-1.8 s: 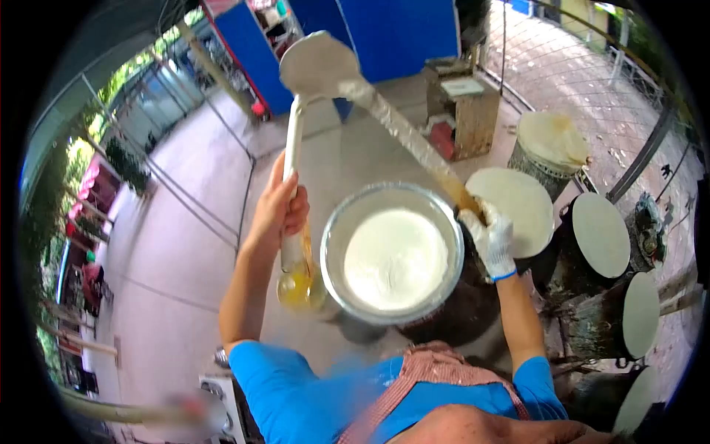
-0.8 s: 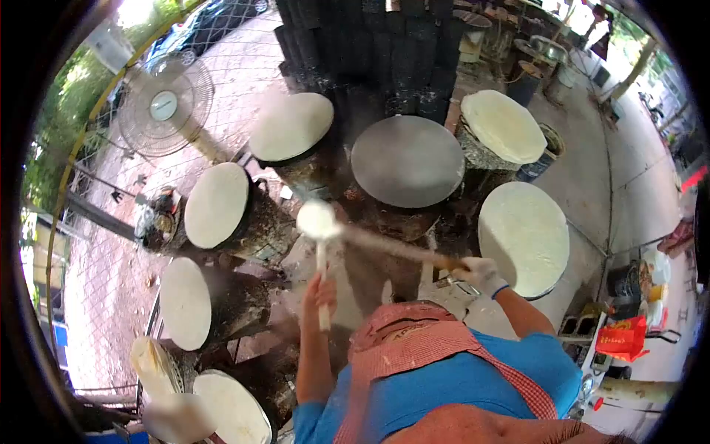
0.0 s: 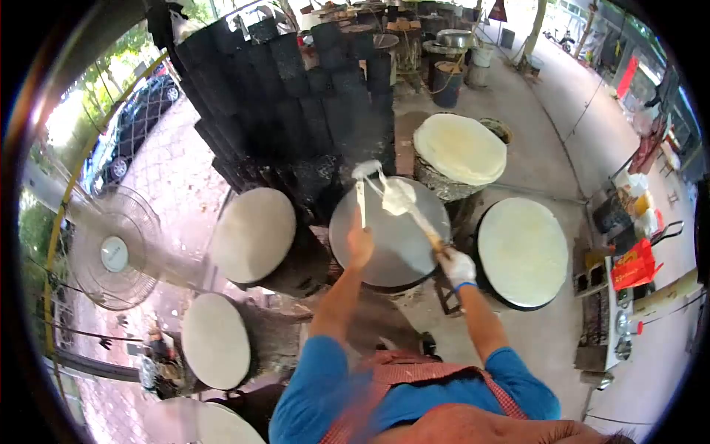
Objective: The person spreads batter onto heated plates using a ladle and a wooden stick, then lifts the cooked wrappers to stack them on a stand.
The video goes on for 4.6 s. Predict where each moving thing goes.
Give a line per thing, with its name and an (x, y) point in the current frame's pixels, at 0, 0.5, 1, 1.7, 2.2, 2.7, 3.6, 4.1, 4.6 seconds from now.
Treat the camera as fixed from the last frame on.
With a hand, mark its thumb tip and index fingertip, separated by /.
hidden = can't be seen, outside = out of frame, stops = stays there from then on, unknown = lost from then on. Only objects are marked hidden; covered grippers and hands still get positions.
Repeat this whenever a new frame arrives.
metal ladle with white handle: (361, 198) (333, 276) (327, 278) (331, 314) (329, 340) (330, 355) (316, 342) (313, 374) (325, 373)
long flat wooden spreading stick: (419, 220) (417, 216) (382, 222) (391, 233) (395, 220) (368, 211) (440, 260) (411, 277) (399, 290)
left hand: (367, 232)/(358, 211) (336, 304)/(326, 285) (336, 309)/(324, 292) (348, 337)/(348, 331) (348, 360)/(346, 355) (352, 372)/(349, 368) (320, 367)/(327, 364) (313, 397)/(323, 403) (333, 400)/(337, 385)
right hand: (442, 256)/(444, 249) (427, 249)/(427, 249) (419, 251)/(417, 249) (433, 236)/(431, 237) (426, 215)/(423, 215) (412, 208)/(408, 209) (486, 309)/(485, 310) (426, 317)/(431, 314) (425, 314)/(426, 305)

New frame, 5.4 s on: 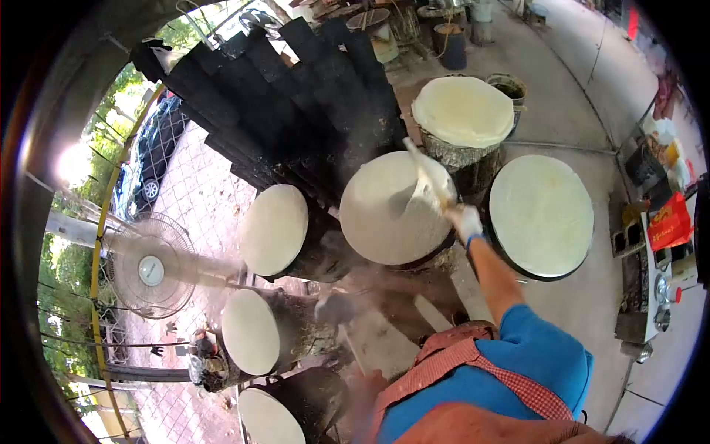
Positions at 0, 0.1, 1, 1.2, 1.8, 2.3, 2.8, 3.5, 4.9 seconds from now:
metal ladle with white handle: (346, 336) (347, 331) (334, 298) (346, 268) (343, 313) (319, 399) outside outside outside
long flat wooden spreading stick: (429, 178) (410, 222) (446, 198) (437, 225) (364, 265) (288, 333) outside outside outside
left hand: (366, 364)/(368, 352) (370, 366)/(364, 350) (342, 316)/(341, 327) (358, 280)/(357, 282) (350, 323)/(353, 321) (331, 400)/(330, 397) outside outside outside
right hand: (445, 207)/(445, 208) (425, 240)/(428, 234) (468, 223)/(470, 219) (466, 245)/(469, 237) (421, 301)/(422, 290) (326, 332)/(330, 321) (343, 443)/(333, 436) outside outside

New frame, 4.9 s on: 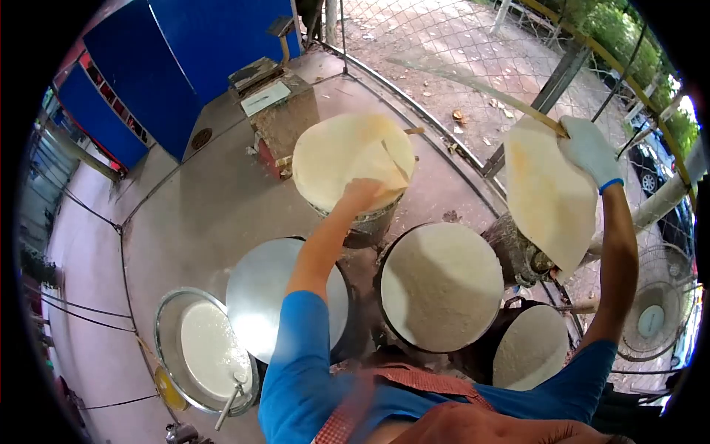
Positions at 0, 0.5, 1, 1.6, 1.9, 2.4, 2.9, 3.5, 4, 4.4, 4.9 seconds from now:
long flat wooden spreading stick: (488, 91) (410, 17) (423, 125) (549, 310) (564, 402) (576, 410) (573, 407) (570, 378) (570, 365) (517, 335) (306, 402)
round cooked wrapper: (549, 194) (426, 125) (354, 159) stops
folded piece of wrapper: (383, 172) (270, 220) (281, 319) outside outside outside (562, 304) (541, 221) stops
left hand: (377, 196)/(380, 185) (247, 251)/(241, 239) (252, 356)/(248, 346) outside outside outside (545, 298)/(545, 290) (531, 221)/(526, 222) (524, 209)/(514, 213) (423, 354)/(417, 342) (216, 436)/(208, 434)
right hand: (563, 134)/(565, 132) (431, 50)/(435, 57) (414, 170)/(423, 174) (498, 366)/(499, 362) (508, 432)/(509, 430) (534, 440)/(535, 437) (538, 436)/(539, 435) (537, 412)/(539, 413) (535, 406)/(539, 405) (505, 392)/(515, 381) (364, 419)/(368, 403)

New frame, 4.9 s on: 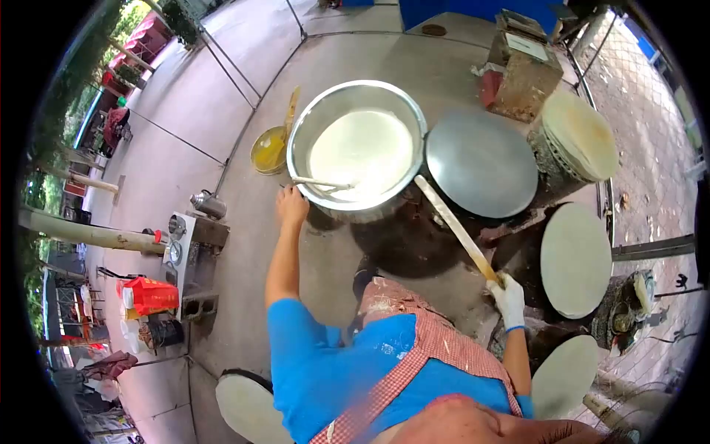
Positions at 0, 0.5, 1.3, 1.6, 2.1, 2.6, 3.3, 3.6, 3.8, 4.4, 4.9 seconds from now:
metal ladle with white handle: (324, 184) (342, 183) (337, 186) (333, 181) (226, 29) (279, 90) (410, 160) (471, 138) (486, 143) (474, 78) (398, 153)
long flat wooden spreading stick: (457, 230) (384, 172) (358, 175) (360, 188) (354, 34) (354, 119) (448, 221) (529, 226) (513, 185) (516, 163) (504, 156)
left hand: (304, 198)/(297, 190) (333, 192)/(329, 196) (332, 193)/(331, 196) (330, 181)/(331, 185) (209, 63)/(218, 48) (261, 112)/(271, 105) (400, 157)/(413, 163) (457, 154)/(461, 153) (479, 162)/(481, 154) (453, 112)/(455, 89) (371, 179)/(379, 159)
right hand: (491, 282)/(500, 275) (410, 191)/(419, 187) (380, 195)/(390, 194) (376, 212)/(388, 214) (390, 97)/(401, 85) (373, 168)/(384, 161) (452, 278)/(460, 282) (509, 284)/(520, 285) (503, 235)/(509, 231) (498, 196)/(501, 195) (496, 194)/(500, 196)

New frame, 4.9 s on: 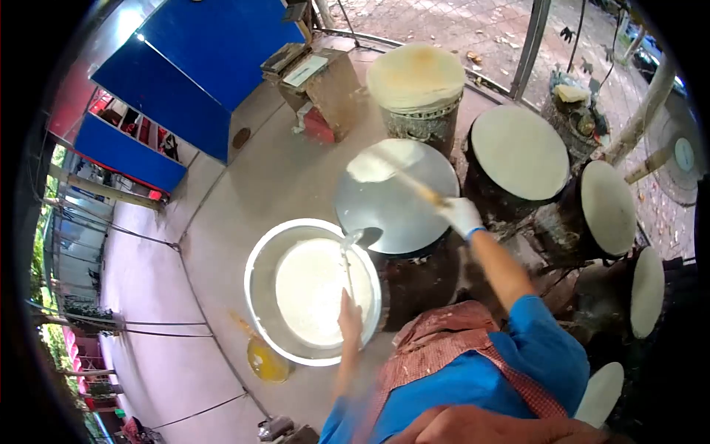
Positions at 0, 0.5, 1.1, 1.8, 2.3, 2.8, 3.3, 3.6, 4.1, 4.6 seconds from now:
metal ladle with white handle: (346, 270) (352, 276) (353, 296) (355, 323) (359, 338) (342, 351) (334, 372) (338, 367) (372, 331) (387, 313)
long flat wooden spreading stick: (408, 180) (397, 180) (418, 151) (401, 202) (406, 190) (478, 224) (442, 237) (442, 221) (432, 216) (456, 200)
left hand: (356, 309)/(342, 291) (371, 308)/(352, 296) (392, 326)/(379, 319) (396, 341)/(385, 338) (396, 353)/(387, 350) (369, 370)/(360, 365) (352, 396)/(345, 379) (360, 396)/(353, 379) (387, 363)/(384, 346) (408, 339)/(405, 325)
right hand: (439, 211)/(440, 207) (434, 209)/(431, 205) (441, 165)/(439, 168) (444, 185)/(438, 187) (436, 178)/(427, 179) (524, 234)/(518, 232) (463, 281)/(467, 274) (473, 258)/(475, 252) (460, 244)/(463, 241) (486, 228)/(486, 222)

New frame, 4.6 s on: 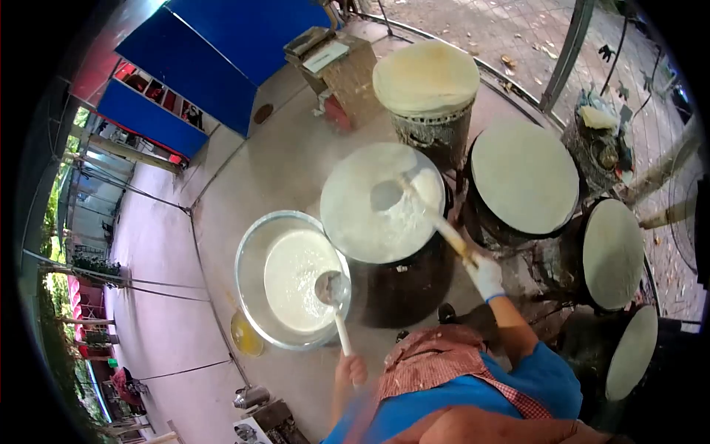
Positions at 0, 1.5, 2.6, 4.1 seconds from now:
metal ladle with white handle: (338, 322) (333, 265) (492, 345) (515, 335)
long flat wooden spreading stick: (436, 220) (427, 224) (550, 342) (550, 334)
left hand: (352, 351)/(354, 336) (336, 276)/(338, 276) (468, 356)/(483, 360) (503, 352)/(501, 349)
right hand: (463, 256)/(465, 248) (460, 253)/(464, 245) (520, 393)/(532, 388) (560, 363)/(560, 363)

